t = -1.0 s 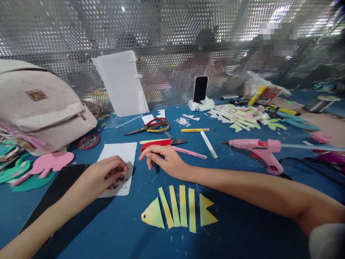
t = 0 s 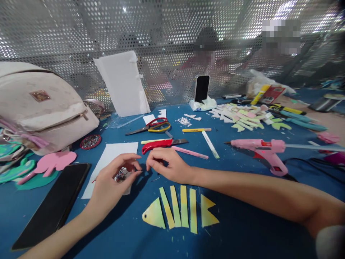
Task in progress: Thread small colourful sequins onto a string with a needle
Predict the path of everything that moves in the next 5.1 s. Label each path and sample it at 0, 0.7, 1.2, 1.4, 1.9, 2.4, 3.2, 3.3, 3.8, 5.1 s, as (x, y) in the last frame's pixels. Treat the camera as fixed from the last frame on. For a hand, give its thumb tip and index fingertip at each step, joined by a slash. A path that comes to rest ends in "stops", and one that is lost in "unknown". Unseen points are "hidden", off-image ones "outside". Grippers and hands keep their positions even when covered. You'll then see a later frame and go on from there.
thin needle with thread: (146, 165) (144, 179) (144, 179) (144, 179) (143, 183) (142, 184) (143, 172) (144, 169) (141, 179) (140, 169)
tiny sequin: (141, 170) (139, 180) (139, 180) (139, 180) (141, 183) (142, 185) hidden hidden hidden hidden
left hand: (138, 169)/(138, 160) (135, 177)/(133, 166) (135, 177)/(133, 166) (135, 177)/(133, 166) (136, 181)/(137, 173) (139, 183)/(133, 183) (143, 192)/(141, 195) (143, 206)/(150, 209) (136, 180)/(133, 184) (132, 170)/(132, 174)
right hand: (148, 162)/(150, 171) (149, 178)/(160, 183) (149, 178)/(160, 183) (149, 178)/(161, 183) (146, 181)/(156, 186) (142, 183)/(143, 182) (146, 169)/(143, 173) (148, 164)/(144, 166) (144, 175)/(139, 177) (143, 168)/(144, 170)

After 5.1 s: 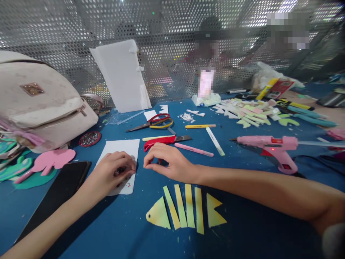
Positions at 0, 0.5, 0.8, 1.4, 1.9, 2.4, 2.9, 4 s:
thin needle with thread: (143, 168) (143, 167) (143, 172) (145, 177) stops
tiny sequin: hidden (132, 166) (140, 176) (141, 180) stops
left hand: (134, 168)/(134, 172) (131, 165)/(129, 169) (138, 174)/(134, 174) (136, 179)/(134, 172) stops
right hand: (146, 167)/(147, 169) (146, 166)/(146, 167) (150, 168)/(149, 171) (152, 173)/(153, 177) stops

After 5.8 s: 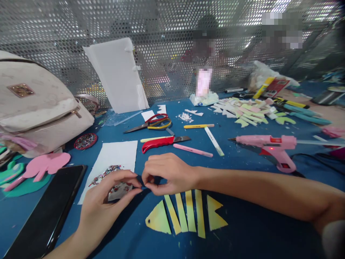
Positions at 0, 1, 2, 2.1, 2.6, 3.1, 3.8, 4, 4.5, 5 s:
thin needle with thread: (143, 186) (143, 185) (144, 187) (144, 187) (143, 179) (150, 155) (144, 161) (144, 162) (144, 166) (143, 168)
left hand: (137, 186)/(134, 176) (134, 186)/(130, 175) (139, 188)/(137, 183) (139, 186)/(137, 182) (136, 178)/(137, 182) (126, 167)/(130, 173) (135, 157)/(137, 163) (137, 159)/(137, 166) (131, 166)/(129, 174) (123, 169)/(123, 172)
right hand: (148, 181)/(148, 184) (150, 180)/(151, 183) (149, 182)/(149, 186) (149, 183)/(148, 186) (149, 179)/(149, 180) (153, 154)/(145, 156) (145, 164)/(144, 160) (145, 164)/(145, 162) (144, 164)/(146, 166) (144, 164)/(146, 166)

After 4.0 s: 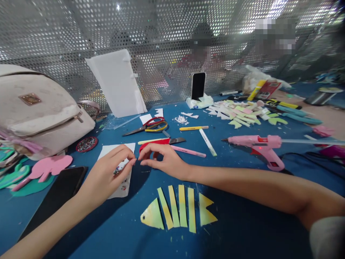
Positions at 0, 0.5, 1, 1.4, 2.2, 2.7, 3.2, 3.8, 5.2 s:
thin needle with thread: (139, 161) (139, 166) (138, 167) (138, 167) (138, 169) (139, 163) (138, 167) (137, 171) (137, 171)
left hand: (133, 159)/(133, 165) (127, 165)/(125, 173) (121, 169)/(121, 172) (118, 175)/(117, 180) (118, 172)/(118, 179) (131, 165)/(128, 171) (132, 174)/(130, 177) stops
right hand: (139, 164)/(140, 162) (139, 163)/(141, 165) (139, 164)/(141, 166) (138, 165)/(141, 167) (138, 166)/(141, 168) (141, 161)/(142, 162) (140, 165)/(142, 166) stops

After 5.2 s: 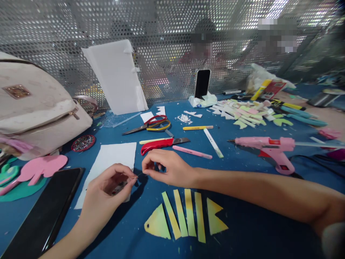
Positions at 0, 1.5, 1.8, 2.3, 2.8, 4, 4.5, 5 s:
thin needle with thread: (140, 174) (140, 180) stops
left hand: (137, 176)/(133, 178) (135, 180)/(136, 185) (136, 180)/(137, 185) (137, 182)/(138, 183) (136, 180)/(135, 179) (138, 182)/(138, 181) (140, 184)/(136, 185) (137, 180)/(136, 183)
right hand: (144, 172)/(145, 172) (144, 178)/(144, 179) (143, 180)/(142, 179) (144, 180)/(144, 181) (147, 178)/(147, 179) stops

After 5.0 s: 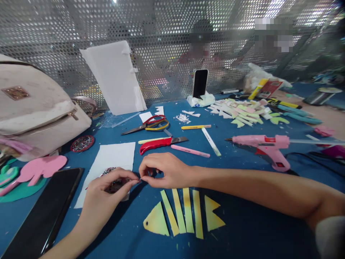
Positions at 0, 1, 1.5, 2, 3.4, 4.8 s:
thin needle with thread: (140, 180) (144, 161) (142, 165) (141, 166) (139, 168) (143, 185)
left hand: (136, 179)/(135, 182) (126, 180)/(126, 186) (132, 175)/(130, 182) (127, 172)/(127, 179) (130, 174)/(128, 176) (137, 186)/(134, 183)
right hand: (145, 178)/(144, 180) (147, 153)/(149, 156) (143, 163)/(144, 163) (146, 163)/(142, 161) (143, 167)/(143, 169) (148, 181)/(153, 186)

